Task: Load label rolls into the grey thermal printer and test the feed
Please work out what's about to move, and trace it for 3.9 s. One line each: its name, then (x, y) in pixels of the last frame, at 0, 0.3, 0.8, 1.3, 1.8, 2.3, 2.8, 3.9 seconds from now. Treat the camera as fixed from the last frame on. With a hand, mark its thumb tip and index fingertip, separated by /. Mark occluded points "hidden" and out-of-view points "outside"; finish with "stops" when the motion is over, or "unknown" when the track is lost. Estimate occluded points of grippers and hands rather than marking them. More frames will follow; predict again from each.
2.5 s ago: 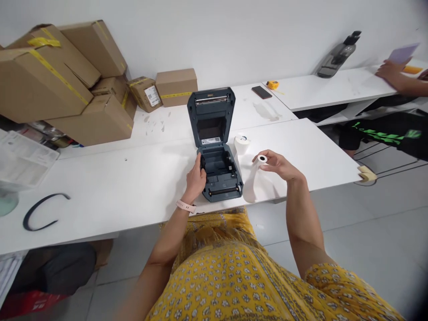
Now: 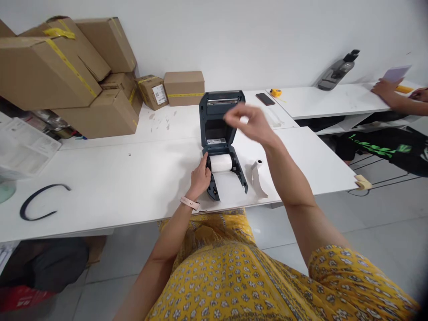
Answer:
grey thermal printer: (222, 147) (221, 148) (223, 149) (224, 167) stops
left hand: (208, 167)/(207, 153) (210, 166)/(207, 153) (231, 199)/(233, 200) (232, 208)/(237, 208) (221, 180)/(207, 169) (223, 181)/(212, 171) (224, 207)/(221, 210) (226, 202)/(226, 214)
right hand: (225, 123)/(221, 120) (224, 76)/(219, 88) (234, 101)/(223, 109) (238, 180)/(226, 172) (240, 178)/(245, 162) (240, 180)/(238, 165) (241, 181)/(242, 166) (234, 186)/(228, 176)

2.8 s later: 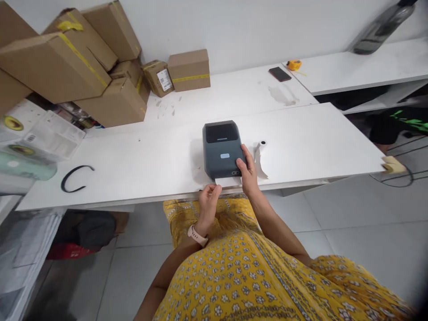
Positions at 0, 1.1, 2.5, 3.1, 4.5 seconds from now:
grey thermal printer: (223, 150) (222, 147) (225, 137) (219, 121) (220, 122)
left hand: (219, 185)/(218, 189) (221, 180)/(222, 192) (194, 149)/(197, 138) (209, 151)/(204, 141) (208, 153)/(209, 145)
right hand: (238, 161)/(241, 146) (229, 165)/(224, 156) (242, 145)/(246, 119) (227, 83)/(234, 59) (225, 152)/(214, 149)

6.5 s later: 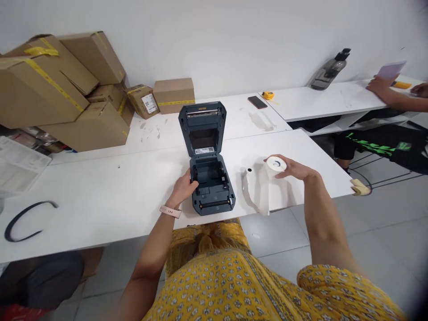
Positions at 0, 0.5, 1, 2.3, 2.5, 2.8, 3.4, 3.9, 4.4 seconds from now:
grey thermal printer: (207, 159) (207, 159) (207, 159) (207, 159) (207, 159) (207, 159) (207, 159) (205, 163) (210, 181)
small white label roll: (248, 174) (248, 174) (248, 174) (214, 180) (214, 185) (213, 187) (210, 182) stops
large white label roll: (273, 169) (236, 150) (235, 156) stops
left hand: (194, 183)/(196, 171) (194, 182)/(196, 171) (194, 182)/(197, 171) (198, 181)/(192, 168) (201, 193)/(206, 176) (214, 198)/(215, 200) (216, 208)/(219, 208) (212, 216)/(218, 214) (215, 219)/(219, 220)
right hand: (274, 177)/(266, 161) (243, 160)/(233, 144) (258, 180)/(257, 175) (206, 181)/(210, 182) (206, 182)/(211, 182) (209, 182)/(209, 180) (207, 152)/(204, 153) (217, 120)/(205, 122) (224, 207)/(216, 196)

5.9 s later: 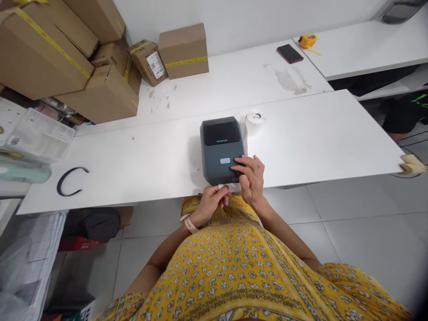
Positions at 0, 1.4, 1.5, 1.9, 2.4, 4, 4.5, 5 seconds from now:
grey thermal printer: (223, 152) (219, 126) stops
small white label roll: (222, 153) (222, 153) (222, 153) (221, 150) (222, 154) (270, 150) stops
left hand: (231, 186)/(232, 199) (207, 156)/(198, 145) (209, 151)/(197, 139) (212, 151)/(203, 134) (206, 155)/(202, 133) (208, 154)/(199, 132) stops
right hand: (242, 176)/(230, 166) (232, 64)/(241, 23) (228, 65)/(239, 20) (222, 136)/(218, 139) (219, 156)/(214, 153) (259, 112)/(257, 107) (242, 132)/(239, 127) (248, 127)/(244, 122)

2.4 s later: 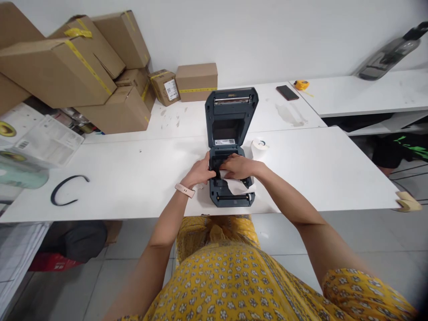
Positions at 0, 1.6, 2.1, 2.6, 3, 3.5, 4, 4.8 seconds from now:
grey thermal printer: (229, 148) (229, 148) (229, 148) (229, 148) (229, 148) (229, 148) (229, 148) (233, 159)
small white label roll: (229, 175) (278, 176) stops
large white label roll: (259, 149) (259, 149) (257, 153) (267, 148) (242, 160) (228, 168) (226, 167) (235, 171)
left hand: (213, 175)/(210, 153) (215, 174)/(207, 151) (214, 175)/(207, 152) (214, 174)/(207, 151) (215, 175)/(209, 151) (215, 175)/(211, 153) (214, 172)/(209, 153) (234, 210)/(241, 213)
right hand: (226, 177)/(220, 173) (266, 141)/(262, 135) (249, 157)/(245, 151) (255, 153)/(250, 147) (253, 173)/(233, 156) (235, 177)/(224, 166) (228, 173)/(218, 155) (258, 130)/(238, 119)

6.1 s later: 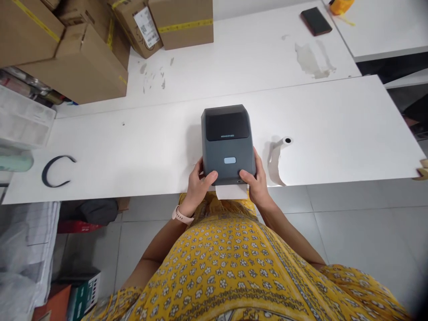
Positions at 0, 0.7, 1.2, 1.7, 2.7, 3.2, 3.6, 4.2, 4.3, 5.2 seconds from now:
grey thermal printer: (228, 146) (227, 148) (227, 148) (227, 148) (228, 127) (224, 116) stops
large white label roll: (225, 141) (225, 141) (225, 141) (225, 141) (225, 141) (225, 141) (225, 140) (291, 114) (300, 100) (275, 114)
left hand: (216, 169)/(210, 154) (230, 189)/(226, 205) (219, 189)/(218, 205) (209, 181)/(201, 160) (196, 144)/(192, 132) (209, 146)/(203, 134) (207, 149)/(208, 138) stops
right hand: (240, 170)/(251, 145) (246, 176)/(254, 152) (235, 173)/(229, 161) (242, 180)/(249, 155) (264, 87)/(287, 17) (241, 54)/(245, 20) (216, 152)/(212, 129) (289, 134)/(274, 95) (296, 115)/(293, 80) (283, 149)/(284, 136)

